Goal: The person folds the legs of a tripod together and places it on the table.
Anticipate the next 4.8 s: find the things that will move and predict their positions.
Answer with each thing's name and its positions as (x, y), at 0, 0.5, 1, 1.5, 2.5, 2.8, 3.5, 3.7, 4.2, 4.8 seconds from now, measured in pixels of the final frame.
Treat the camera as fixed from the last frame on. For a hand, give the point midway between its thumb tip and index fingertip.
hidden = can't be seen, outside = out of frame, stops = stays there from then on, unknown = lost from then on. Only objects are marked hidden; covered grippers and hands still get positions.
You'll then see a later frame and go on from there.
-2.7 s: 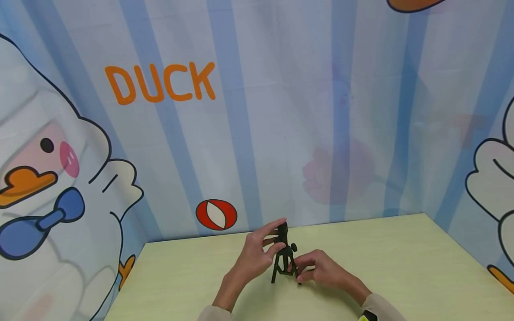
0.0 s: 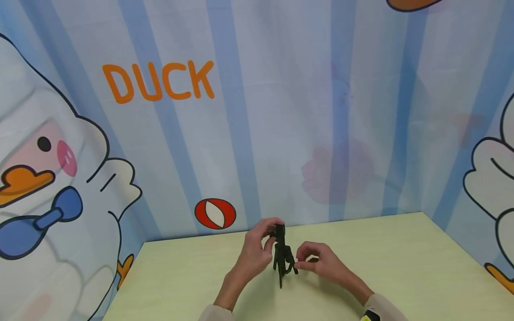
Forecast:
right hand: (292, 254) (287, 254) (286, 260) (286, 265) (285, 267) (285, 267) (284, 266) (284, 266) (286, 263) (286, 256)

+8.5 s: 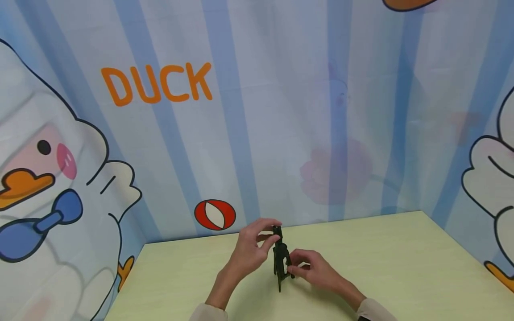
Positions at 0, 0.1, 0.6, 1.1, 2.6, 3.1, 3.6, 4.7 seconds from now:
small black tripod: (280, 254) (279, 254) (278, 255) (277, 255) (277, 256) (276, 256) (277, 257) (279, 267)
left hand: (278, 226) (277, 226) (277, 227) (276, 228) (270, 233) (254, 242) (250, 251) (256, 262)
right hand: (284, 258) (284, 260) (284, 262) (283, 264) (279, 264) (290, 259) (298, 248) (300, 254)

